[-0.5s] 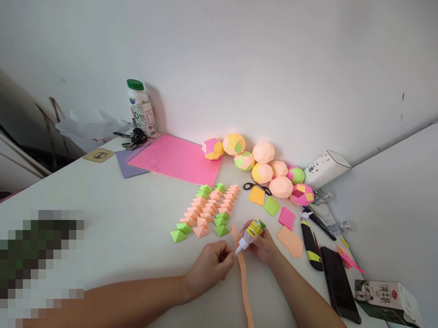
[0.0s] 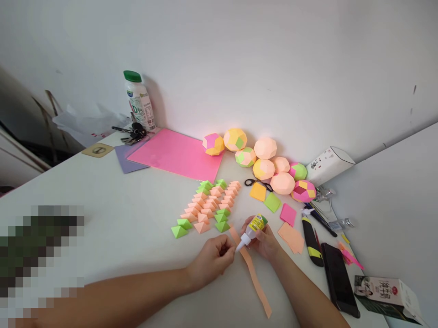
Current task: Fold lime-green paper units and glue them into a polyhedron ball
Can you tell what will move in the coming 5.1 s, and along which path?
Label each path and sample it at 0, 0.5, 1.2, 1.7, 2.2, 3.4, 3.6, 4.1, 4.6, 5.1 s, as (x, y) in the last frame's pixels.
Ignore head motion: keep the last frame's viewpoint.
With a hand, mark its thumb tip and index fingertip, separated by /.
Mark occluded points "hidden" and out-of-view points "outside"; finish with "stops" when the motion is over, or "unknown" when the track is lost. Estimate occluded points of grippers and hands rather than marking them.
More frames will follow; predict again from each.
left hand: (236, 252)/(229, 256) (234, 240)/(231, 255) (236, 250)/(230, 257) (234, 253)/(228, 256) (236, 244)/(233, 254) (236, 240)/(229, 253) (237, 243)/(230, 254) (236, 244)/(229, 255) (238, 244)/(230, 252) (238, 247)/(234, 262)
right hand: (258, 230)/(247, 223) (259, 228)/(249, 215) (258, 238)/(252, 225) (259, 240)/(252, 226) (262, 235)/(255, 221) (260, 241)/(255, 224) (259, 242)/(256, 225) (259, 243)/(255, 227) (261, 234)/(251, 224) (258, 237)/(253, 226)

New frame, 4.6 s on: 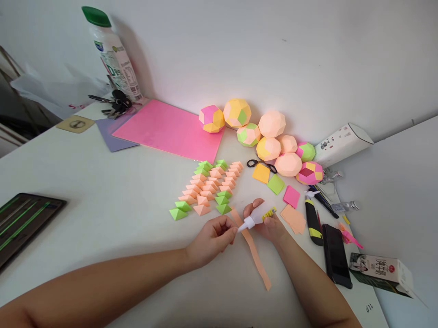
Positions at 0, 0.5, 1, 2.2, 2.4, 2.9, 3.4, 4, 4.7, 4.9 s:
left hand: (241, 228)/(232, 235) (241, 231)/(236, 244) (234, 230)/(240, 242) (232, 235)/(229, 246) (233, 235)/(227, 248) (234, 227)/(237, 242) (239, 226)/(232, 239) (237, 229)/(234, 243) (237, 238)/(232, 251) (235, 237)/(230, 250)
right hand: (266, 219)/(255, 208) (262, 222)/(256, 210) (260, 226)/(258, 210) (260, 217)/(257, 208) (259, 216)/(257, 208) (262, 212)/(258, 206) (261, 219)/(258, 207) stops

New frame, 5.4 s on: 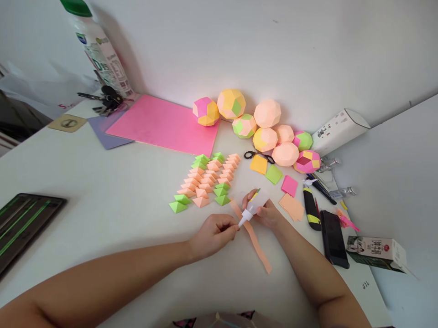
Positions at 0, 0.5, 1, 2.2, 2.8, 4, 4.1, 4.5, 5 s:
right hand: (257, 210)/(250, 199) (256, 209)/(250, 199) (258, 208)/(251, 197) (256, 202)/(252, 198) (255, 199)/(252, 202) (252, 205)/(248, 204) stops

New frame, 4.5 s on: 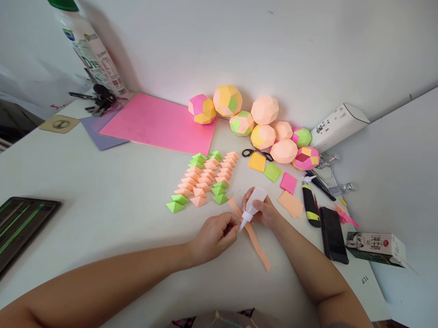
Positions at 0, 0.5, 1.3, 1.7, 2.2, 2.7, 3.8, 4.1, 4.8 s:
left hand: (234, 229)/(232, 233) (233, 228)/(231, 233) (241, 230)/(242, 232) (237, 230)/(236, 236) (233, 232)/(231, 236) (234, 232)/(230, 235) (237, 219)/(232, 228) (237, 218)/(232, 227) (238, 221)/(237, 227)
right hand: (252, 201)/(248, 199) (250, 200)/(248, 201) (251, 201)/(248, 201) (250, 204)/(247, 203) (248, 204)/(246, 205) (246, 202)/(248, 202) (254, 202)/(249, 194) (259, 195)/(251, 193) (259, 194)/(250, 192)

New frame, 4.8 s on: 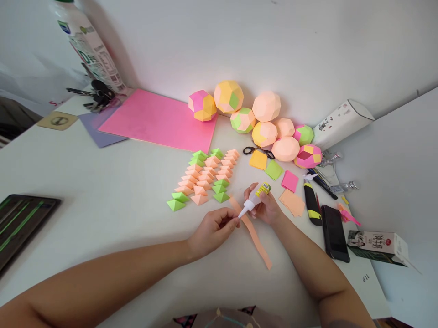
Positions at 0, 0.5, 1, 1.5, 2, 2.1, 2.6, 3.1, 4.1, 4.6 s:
left hand: (239, 219)/(238, 225) (234, 222)/(229, 227) (233, 221)/(227, 227) (232, 221)/(226, 226) (238, 217)/(235, 222) (239, 218)/(238, 221) (236, 216)/(225, 228) (240, 217)/(229, 225) (198, 207)/(210, 192) (184, 267)/(191, 231)
right hand: (260, 192)/(252, 191) (259, 199)/(251, 193) (260, 199)/(251, 193) (259, 197)/(251, 192) (262, 189)/(254, 186) (261, 191)/(253, 185) (265, 187)/(258, 185) (244, 212)/(249, 197) (250, 203)/(253, 194) (251, 203)/(253, 195)

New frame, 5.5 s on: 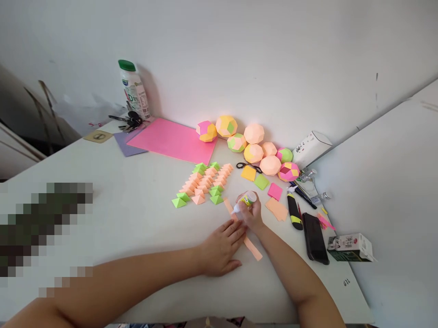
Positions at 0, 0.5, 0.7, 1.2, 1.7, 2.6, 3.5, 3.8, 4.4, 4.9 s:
small white glue bottle with yellow label: (245, 201) (247, 198) (246, 200) (245, 195) (244, 196) (245, 195) (253, 190) stops
long peach paper strip: (244, 238) (244, 237) (244, 237) (244, 236) (244, 237) (244, 237) (240, 246) (231, 252) (151, 191) (153, 184)
left hand: (242, 265)/(249, 234) (241, 255)/(248, 235) stops
right hand: (241, 202)/(242, 199) (240, 199)/(244, 196) (237, 202)/(240, 196) (243, 191)/(240, 195) (242, 194)/(241, 194) (244, 191)/(245, 189) (261, 181)/(253, 185) stops

